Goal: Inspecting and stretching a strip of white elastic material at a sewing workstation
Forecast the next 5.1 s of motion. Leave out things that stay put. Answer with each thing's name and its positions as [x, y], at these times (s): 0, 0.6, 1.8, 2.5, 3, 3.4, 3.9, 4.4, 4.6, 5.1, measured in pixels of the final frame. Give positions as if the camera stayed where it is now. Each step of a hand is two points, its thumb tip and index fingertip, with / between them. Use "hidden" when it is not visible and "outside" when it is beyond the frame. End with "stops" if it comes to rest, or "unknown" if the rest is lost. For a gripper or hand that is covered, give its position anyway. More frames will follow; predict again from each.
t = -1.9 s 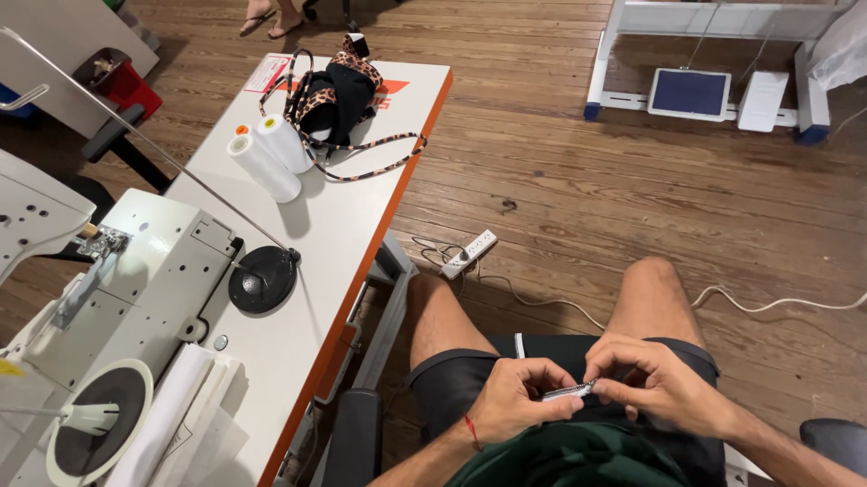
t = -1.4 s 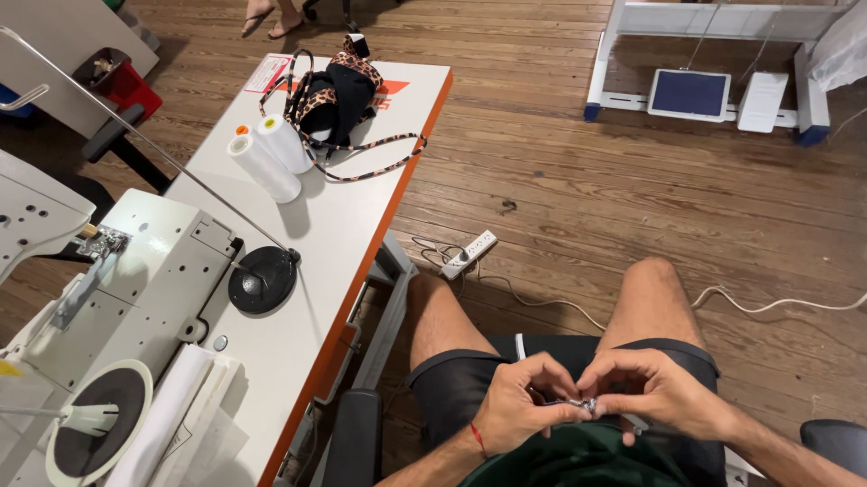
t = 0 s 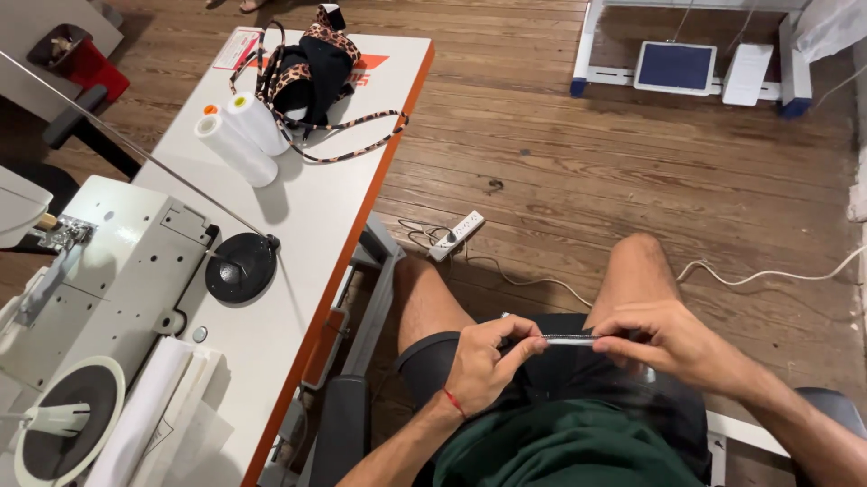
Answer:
white elastic strip with dark stitching: [572, 340] [569, 297] [577, 285] [559, 341] [561, 350] [564, 349] [555, 357] [553, 367] [554, 368] [562, 380]
left hand: [542, 341]/[539, 346] [488, 296]/[490, 299] [496, 284]/[498, 286] [545, 344]/[545, 346] [555, 355]/[550, 357] [557, 358]/[551, 356] [550, 359]/[544, 357] [551, 370]/[546, 364] [553, 373]/[547, 361] [560, 388]/[546, 364]
right hand: [598, 350]/[593, 349] [650, 305]/[637, 308] [659, 299]/[654, 291] [565, 341]/[561, 346] [564, 356]/[565, 359] [570, 350]/[572, 355] [560, 361]/[558, 361] [564, 369]/[560, 372] [565, 370]/[562, 374] [569, 383]/[566, 377]

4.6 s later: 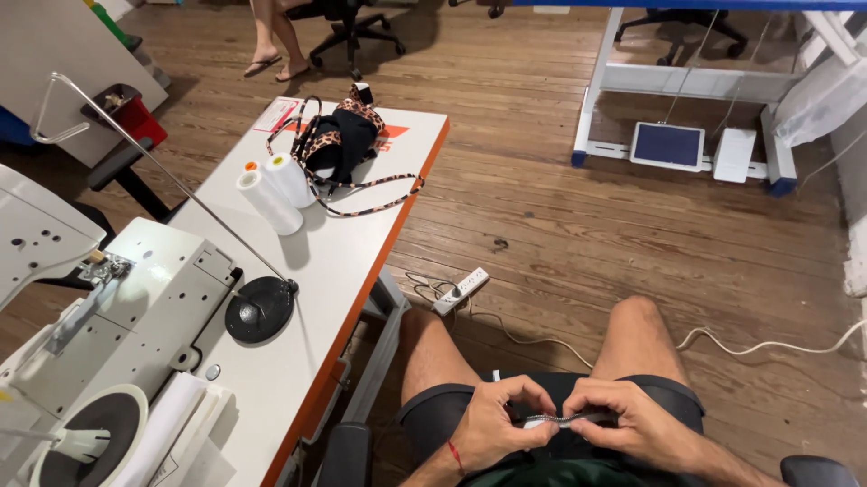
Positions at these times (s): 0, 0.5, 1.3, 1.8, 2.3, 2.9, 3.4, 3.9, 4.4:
white elastic strip with dark stitching: [558, 421] [565, 433] [578, 437] [573, 423] [568, 420] [571, 436] [577, 430] [570, 419] [585, 399]
left hand: [557, 425]/[551, 413] [563, 441]/[550, 416] [579, 439]/[567, 438] [572, 428]/[568, 425] [567, 425]/[561, 420] [572, 439]/[557, 435] [574, 434]/[567, 431] [571, 420]/[554, 421] [556, 404]/[547, 402]
right hand: [568, 423]/[566, 428] [572, 438]/[570, 432] [580, 438]/[571, 435] [579, 422]/[572, 413] [576, 424]/[572, 424] [571, 441]/[559, 426] [581, 432]/[576, 426] [573, 424]/[566, 416] [615, 404]/[610, 406]

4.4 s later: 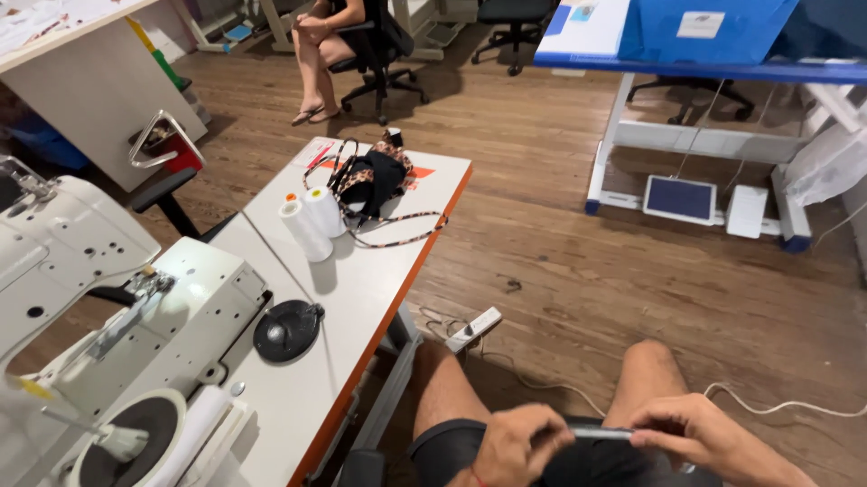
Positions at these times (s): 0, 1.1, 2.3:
white elastic strip with dark stitching: [601, 434] [596, 372] [644, 440]
left hand: [573, 436]/[564, 434] [504, 365]/[505, 368] [573, 433]/[570, 431]
right hand: [631, 442]/[626, 446] [694, 389]/[679, 386] [714, 441]/[702, 413]

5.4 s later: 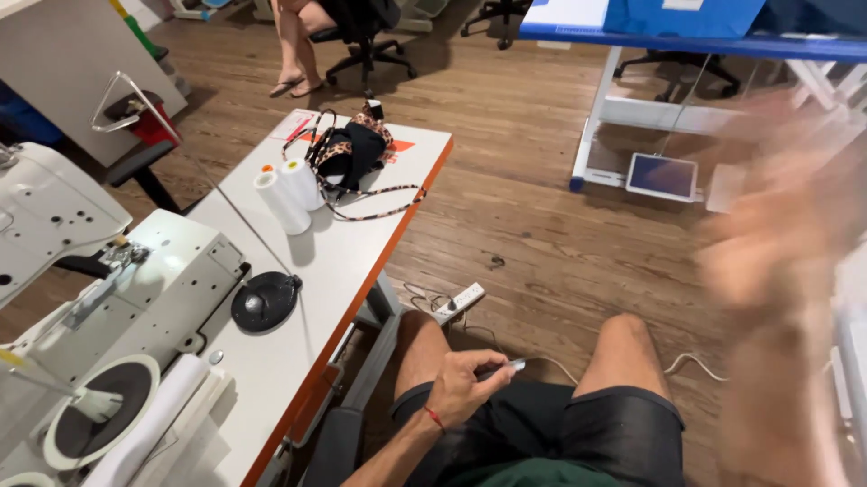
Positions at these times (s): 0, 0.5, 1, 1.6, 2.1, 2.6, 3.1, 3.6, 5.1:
white elastic strip with dark stitching: [516, 365] [547, 405] [522, 382] [525, 413] [520, 411] [528, 387] [521, 389] [510, 395] [523, 391]
left hand: [513, 371]/[510, 372] [519, 385]/[515, 384] [522, 388]/[515, 387] [523, 412]/[509, 382] [521, 412]/[501, 380] [519, 398]/[496, 375] stops
right hand: [767, 209]/[718, 181] [516, 390]/[484, 346] [526, 391]/[524, 391] [525, 421]/[525, 404] [522, 416]/[511, 402] [530, 395]/[524, 386] [524, 396]/[527, 394] stops

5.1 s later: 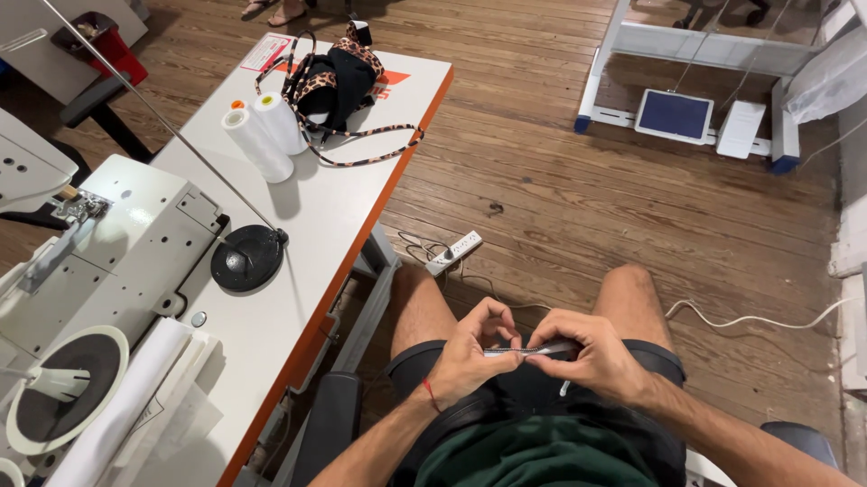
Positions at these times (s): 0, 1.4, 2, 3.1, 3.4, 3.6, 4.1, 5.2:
white elastic strip with dark stitching: [526, 352] [530, 352] [535, 365] [530, 338] [531, 315] [532, 293] [522, 339] [528, 345]
left hand: [522, 356]/[510, 331] [523, 355]/[510, 332] [533, 369]/[509, 334] [520, 339]/[513, 337] [491, 311]/[486, 313] [464, 291]/[461, 293] [523, 337]/[517, 333] [528, 355]/[515, 350]
right hand: [527, 361]/[531, 352] [535, 362]/[533, 358] [534, 373]/[526, 363] [541, 347]/[539, 345] [567, 330]/[564, 330] [597, 307]/[590, 311] [530, 345]/[516, 315] [534, 345]/[529, 346]

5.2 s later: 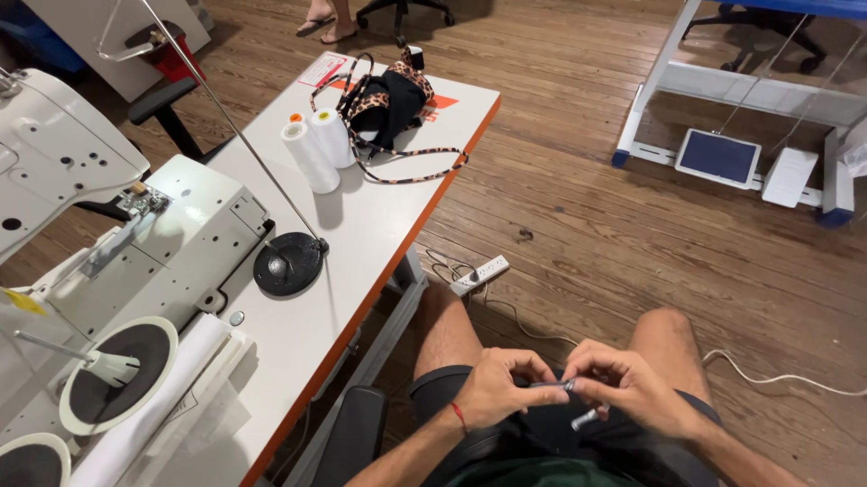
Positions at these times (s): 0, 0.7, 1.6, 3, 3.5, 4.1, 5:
white elastic strip with dark stitching: [566, 386] [565, 375] [612, 350] [564, 391] [569, 386] [562, 377] [585, 323]
left hand: [567, 396]/[553, 389] [560, 379]/[554, 378] [536, 354]/[533, 355] [565, 396]/[543, 355] [561, 388]/[559, 385] [557, 377]/[549, 377] [508, 321]/[508, 327]
right hand: [572, 386]/[566, 386] [575, 381]/[568, 379] [688, 357]/[681, 361] [565, 398]/[555, 386] [576, 387]/[570, 383] [564, 382]/[563, 381] [661, 334]/[650, 339]

